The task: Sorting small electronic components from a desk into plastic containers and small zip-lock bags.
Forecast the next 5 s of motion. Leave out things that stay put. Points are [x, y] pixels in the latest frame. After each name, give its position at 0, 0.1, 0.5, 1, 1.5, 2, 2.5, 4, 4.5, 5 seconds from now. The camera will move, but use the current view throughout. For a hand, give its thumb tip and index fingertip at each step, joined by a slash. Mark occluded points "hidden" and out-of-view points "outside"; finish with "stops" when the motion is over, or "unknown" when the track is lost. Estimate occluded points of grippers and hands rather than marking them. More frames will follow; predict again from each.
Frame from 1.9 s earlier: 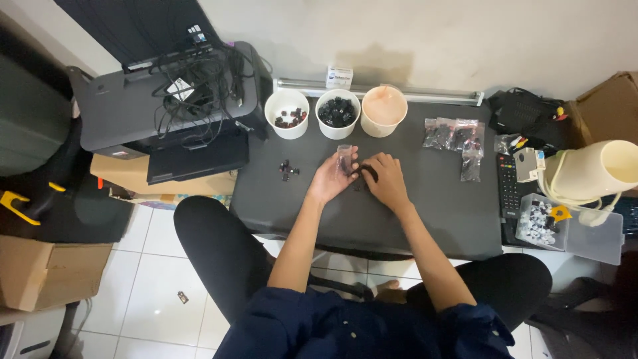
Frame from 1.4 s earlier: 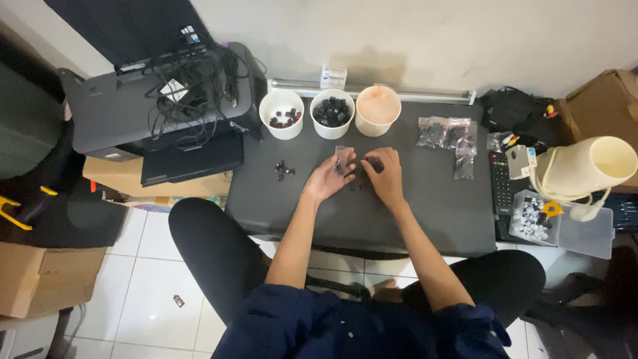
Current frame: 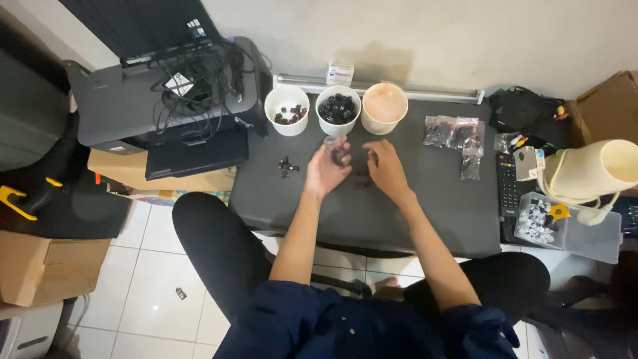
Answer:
small clear zip-lock bag of components: [336, 152] [340, 151] [341, 154] [343, 153] [340, 153] [346, 157] [347, 159] [340, 153] [341, 153] [347, 155]
small black electronic component: hidden hidden hidden hidden [365, 168] [369, 158] [358, 143] hidden hidden hidden
left hand: [325, 143]/[345, 137] [333, 151]/[345, 138] [330, 143]/[353, 143] [334, 146]/[350, 138] [329, 142]/[353, 140] [339, 148]/[357, 145] [341, 149]/[353, 155] [331, 143]/[350, 139] [331, 144]/[352, 139] [337, 145]/[356, 143]
right hand: [371, 156]/[364, 146] [370, 163]/[365, 153] [369, 172]/[364, 163] [372, 173]/[365, 161] [365, 171]/[364, 160] [371, 159]/[368, 153] [360, 143]/[364, 138] [360, 169]/[360, 163] [362, 161]/[361, 158] [367, 136]/[371, 128]

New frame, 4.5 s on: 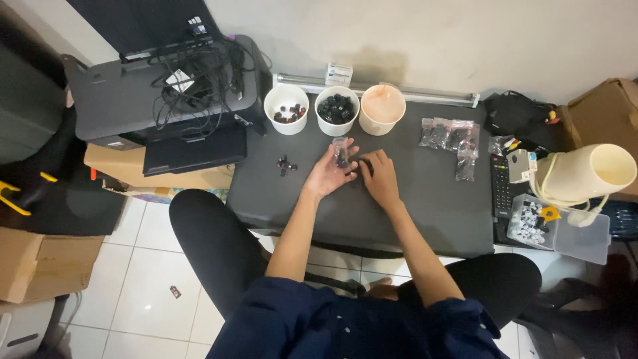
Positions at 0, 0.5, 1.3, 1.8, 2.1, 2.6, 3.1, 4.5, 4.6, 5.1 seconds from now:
small black electronic component: hidden hidden hidden hidden hidden hidden hidden [353, 166] [353, 166] [359, 140]
left hand: [331, 144]/[351, 140] [337, 146]/[356, 144] [342, 148]/[353, 153] [343, 148]/[350, 154] [342, 152]/[353, 154] [342, 147]/[348, 156] [347, 151]/[353, 154] [324, 141]/[343, 140] [328, 143]/[345, 142] [339, 152]/[352, 150]
right hand: [361, 162]/[361, 159] [367, 137]/[371, 129] [357, 151]/[354, 144] [355, 158]/[353, 151] [350, 161]/[350, 156] [347, 160]/[348, 157] [358, 143]/[358, 142] [352, 171]/[353, 159] [353, 171]/[354, 163] [357, 146]/[366, 139]

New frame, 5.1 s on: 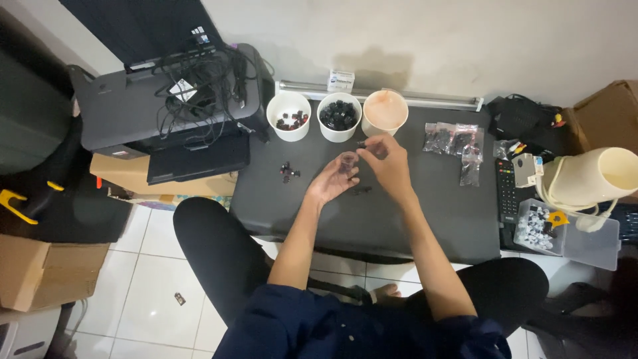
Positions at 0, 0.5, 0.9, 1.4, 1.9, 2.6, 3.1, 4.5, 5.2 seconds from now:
small black electronic component: hidden hidden hidden hidden hidden hidden hidden [364, 171] [351, 150]
left hand: [340, 157]/[354, 155] [342, 157]/[352, 156] [352, 163]/[355, 158] [353, 162]/[359, 151] [353, 164]/[360, 151] [353, 164]/[360, 150] [337, 153]/[357, 157] [331, 150]/[349, 146] [338, 155]/[351, 160]
right hand: [358, 152]/[367, 144] [355, 160]/[349, 152] [358, 150]/[354, 146] [356, 154]/[355, 148] [358, 154]/[355, 150] [358, 155]/[355, 150] [352, 161]/[347, 160] [366, 174]/[363, 164] [355, 151]/[355, 141]

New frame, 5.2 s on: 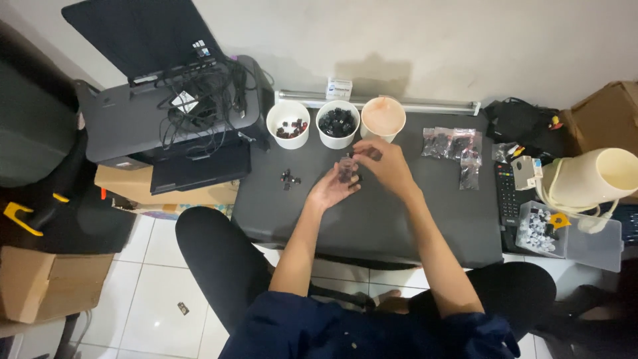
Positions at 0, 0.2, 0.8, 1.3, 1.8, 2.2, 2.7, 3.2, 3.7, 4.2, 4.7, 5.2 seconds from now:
small clear zip-lock bag of components: [345, 170] [347, 172] [347, 173] [346, 173] [342, 165] [344, 165] [347, 170] [346, 173] [345, 172] [348, 171] [366, 174] [361, 167]
left hand: [338, 161]/[351, 166] [340, 161]/[349, 167] [341, 160]/[352, 165] [342, 159]/[352, 165] [331, 153]/[352, 149] [336, 159]/[352, 155] [342, 162]/[355, 158] [343, 161]/[355, 160] [340, 158]/[349, 164] [340, 153]/[347, 163] [367, 169]/[368, 162] [362, 161]/[363, 158]
right hand: [354, 157]/[354, 147] [350, 162]/[348, 154] [359, 163]/[348, 162] [362, 166]/[348, 166] [367, 163]/[363, 142] [362, 181]/[362, 172] [359, 156]/[356, 146] [350, 163]/[351, 157] [353, 171]/[351, 164] [350, 166]/[349, 162] [365, 172]/[364, 169] [360, 162]/[362, 159]

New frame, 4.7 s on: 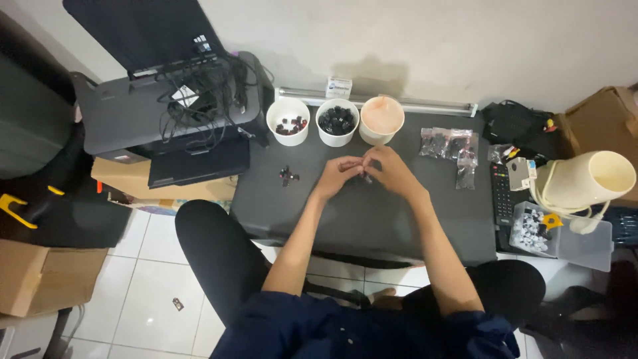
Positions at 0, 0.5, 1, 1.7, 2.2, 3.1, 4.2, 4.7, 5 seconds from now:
small clear zip-lock bag of components: [364, 172] [359, 165] [359, 163] [360, 166] [359, 171] [360, 169] [383, 161] [449, 176] [449, 172]
left hand: [366, 167]/[366, 161] [361, 159]/[361, 156] [357, 155]/[359, 156] [364, 160]/[362, 160] [361, 162]/[360, 163] [358, 159]/[357, 160] [375, 160]/[374, 153] [437, 182]/[446, 170] [436, 181]/[443, 172]
right hand: [363, 169]/[362, 167] [359, 160]/[360, 157] [364, 158]/[364, 158] [364, 160]/[365, 159] [363, 162]/[362, 160] [367, 161]/[367, 161] [378, 164]/[395, 159] [448, 172]/[461, 173] [448, 171]/[462, 174]

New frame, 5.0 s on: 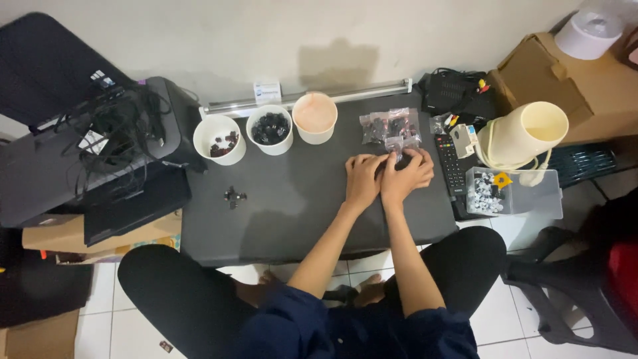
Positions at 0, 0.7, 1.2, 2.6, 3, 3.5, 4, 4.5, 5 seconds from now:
bunch of small black electronic components: [234, 196] [234, 196] [234, 196] [228, 200] [226, 198] [289, 171] [305, 167] stops
left hand: [382, 168]/[387, 157] [380, 171]/[390, 157] [320, 155]/[332, 151] [222, 191]/[218, 181] [214, 192]/[213, 182] [288, 179]/[287, 167] [299, 171]/[297, 162] stops
right hand: [392, 155]/[406, 154] [402, 164]/[418, 150] [345, 163]/[340, 153] [236, 205]/[235, 194] [235, 202]/[236, 192] [293, 170]/[295, 163] [310, 171]/[309, 159] stops

